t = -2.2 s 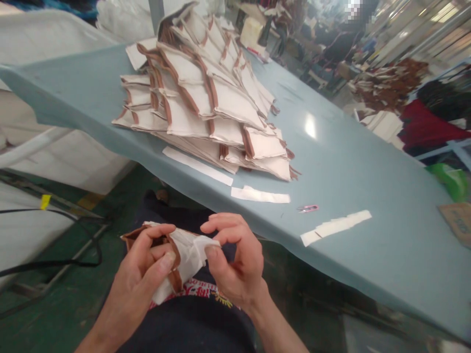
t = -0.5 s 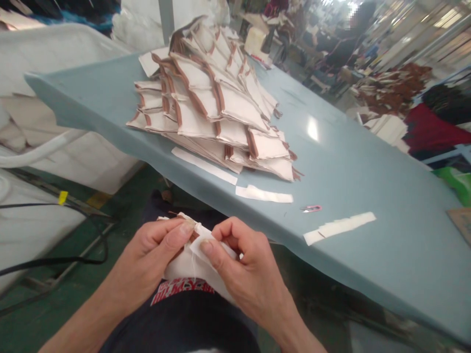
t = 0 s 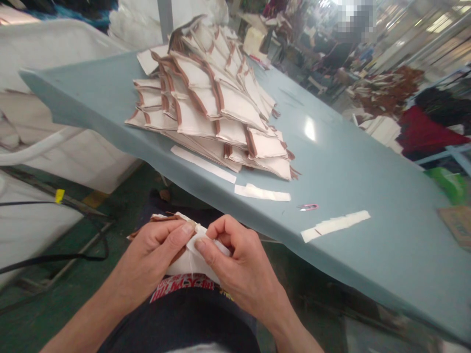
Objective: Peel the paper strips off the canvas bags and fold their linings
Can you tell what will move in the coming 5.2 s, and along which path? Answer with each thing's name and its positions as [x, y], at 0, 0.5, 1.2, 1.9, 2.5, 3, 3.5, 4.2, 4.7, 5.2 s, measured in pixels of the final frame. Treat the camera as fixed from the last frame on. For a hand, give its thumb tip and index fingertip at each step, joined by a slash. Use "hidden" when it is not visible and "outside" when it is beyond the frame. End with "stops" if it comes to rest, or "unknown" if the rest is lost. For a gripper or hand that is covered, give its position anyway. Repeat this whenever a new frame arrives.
cream canvas bag with brown lining: [183, 253] [184, 253] [194, 245] [193, 238] [189, 252] [169, 265] [167, 264] [185, 268] [181, 280] [171, 289]
white paper strip: [209, 259] [206, 257] [217, 252] [213, 252] [210, 267] [186, 295] [167, 299] [174, 298] [169, 314] [167, 322]
left hand: [200, 228]/[185, 258] [198, 230]/[184, 261] [201, 232]/[199, 249] [201, 235]/[207, 246] [196, 234]/[196, 250] [176, 241]/[180, 256] [157, 234]/[163, 245] [168, 245]/[183, 253] [157, 250]/[169, 249] [160, 255]/[148, 279]
right hand: [194, 241]/[207, 249] [193, 245]/[207, 248] [193, 237]/[212, 240] [201, 233]/[212, 239] [208, 220]/[213, 236] [162, 262]/[161, 212] [152, 261]/[200, 245] [165, 259]/[200, 254] [181, 254]/[191, 269] [178, 263]/[182, 273]

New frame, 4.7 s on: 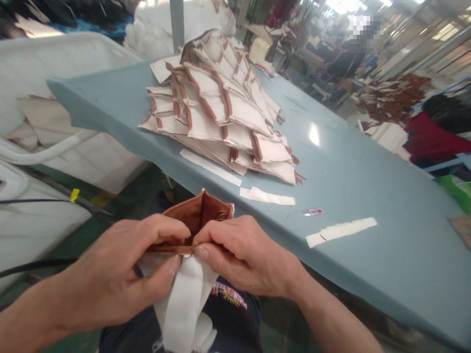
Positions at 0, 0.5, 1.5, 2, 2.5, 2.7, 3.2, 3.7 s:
cream canvas bag with brown lining: [193, 275] [183, 284] [183, 273] [172, 277] [184, 278] [202, 295] [211, 273] [210, 263]
white paper strip: [183, 306] [179, 314] [192, 315] [160, 305] [123, 294] hidden hidden hidden
left hand: [170, 246]/[180, 246] [173, 251]/[161, 274] unknown
right hand: [194, 249]/[202, 265] [190, 259]/[193, 269] [189, 289]/[201, 274] [210, 233]/[205, 237] [211, 252]/[227, 255] [208, 250]/[234, 249] [215, 239]/[235, 241] [213, 245]/[235, 231]

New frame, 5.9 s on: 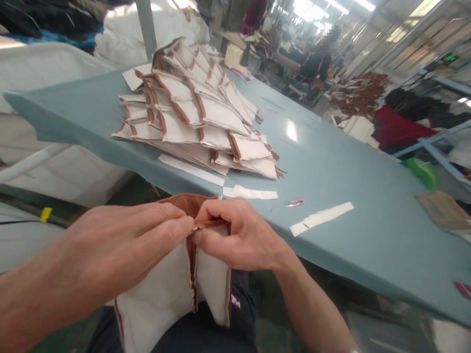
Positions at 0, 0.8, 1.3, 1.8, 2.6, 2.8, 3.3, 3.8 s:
cream canvas bag with brown lining: [180, 275] [189, 262] [185, 263] [178, 268] [178, 268] [177, 264] [171, 268] [171, 264]
white paper strip: hidden hidden hidden hidden hidden [115, 296] [110, 294] [113, 277]
left hand: [171, 230]/[181, 243] [174, 227]/[191, 230] [184, 228]/[160, 248] [192, 233]/[159, 253] [200, 244]/[172, 275] [195, 234]/[167, 263] [200, 227]/[165, 246] [195, 220]/[167, 239]
right hand: [196, 238]/[210, 241] [196, 236]/[206, 235] [200, 242]/[205, 244] [194, 241]/[200, 249] [183, 273]/[211, 255] [184, 245]/[210, 248] [181, 236]/[211, 238] [176, 218]/[208, 227]

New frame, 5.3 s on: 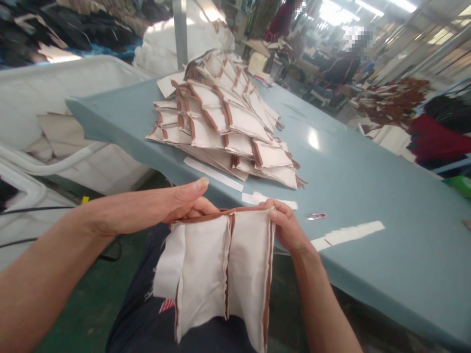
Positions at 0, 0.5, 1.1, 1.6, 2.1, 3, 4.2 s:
cream canvas bag with brown lining: [223, 270] [218, 263] [236, 257] [227, 258] [209, 256] [225, 254] [223, 243]
white paper strip: [169, 265] [165, 249] [208, 244] [198, 248] [174, 245] [193, 245] [206, 217]
right hand: [266, 210]/[271, 220] [266, 214]/[267, 222] [239, 222]/[251, 218] [207, 221]/[235, 218] [214, 218]/[237, 218] [237, 229]/[261, 226] [258, 226]/[277, 231]

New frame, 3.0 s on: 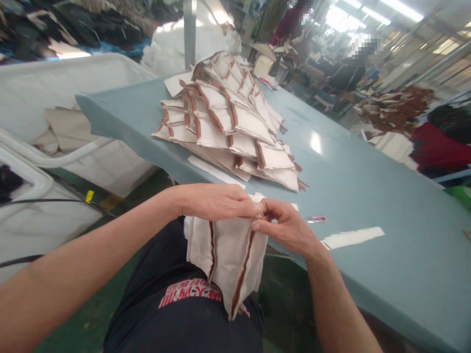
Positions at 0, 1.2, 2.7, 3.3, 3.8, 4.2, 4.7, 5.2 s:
cream canvas bag with brown lining: [227, 250] [224, 240] [226, 254] [220, 256] [219, 259] [217, 263] [224, 256] [228, 249]
white paper strip: [196, 240] [208, 215] [194, 248] hidden hidden hidden hidden hidden
left hand: [269, 217]/[237, 220] [284, 228]/[273, 237] [231, 221]/[217, 227] [222, 217]/[210, 229] [220, 218]/[204, 231] [216, 220]/[207, 233] [219, 215]/[214, 226] [218, 219]/[216, 232]
right hand: [239, 226]/[262, 225] [260, 224]/[277, 231] [225, 218]/[240, 218] [228, 221]/[233, 221] [225, 228]/[235, 226] [223, 232]/[235, 231] [227, 224]/[236, 226] [230, 228]/[236, 229]

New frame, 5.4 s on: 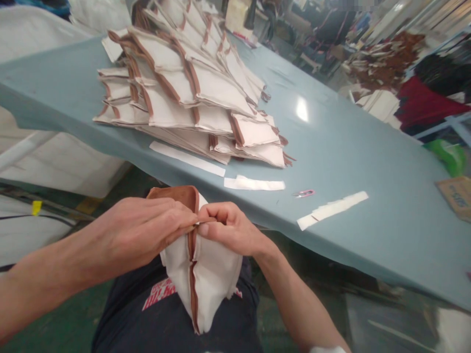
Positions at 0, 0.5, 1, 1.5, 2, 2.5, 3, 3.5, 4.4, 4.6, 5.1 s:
cream canvas bag with brown lining: [199, 257] [205, 266] [202, 270] [195, 261] [201, 261] [197, 265] [177, 257] [175, 266] [195, 271] [197, 271] [200, 276]
left hand: [179, 225]/[190, 238] [176, 244]/[210, 231] [172, 226]/[200, 220] [191, 215]/[170, 249] [209, 214]/[177, 240] [208, 222]/[175, 237] [182, 258]/[152, 284] unknown
right hand: [182, 242]/[210, 233] [195, 239]/[210, 237] [179, 248]/[216, 240] [202, 227]/[216, 242] [201, 225]/[209, 239] [207, 226]/[199, 237] [192, 253]/[211, 240] [212, 222]/[226, 219] [185, 223]/[215, 219] [189, 222]/[216, 219] [187, 235]/[218, 224]

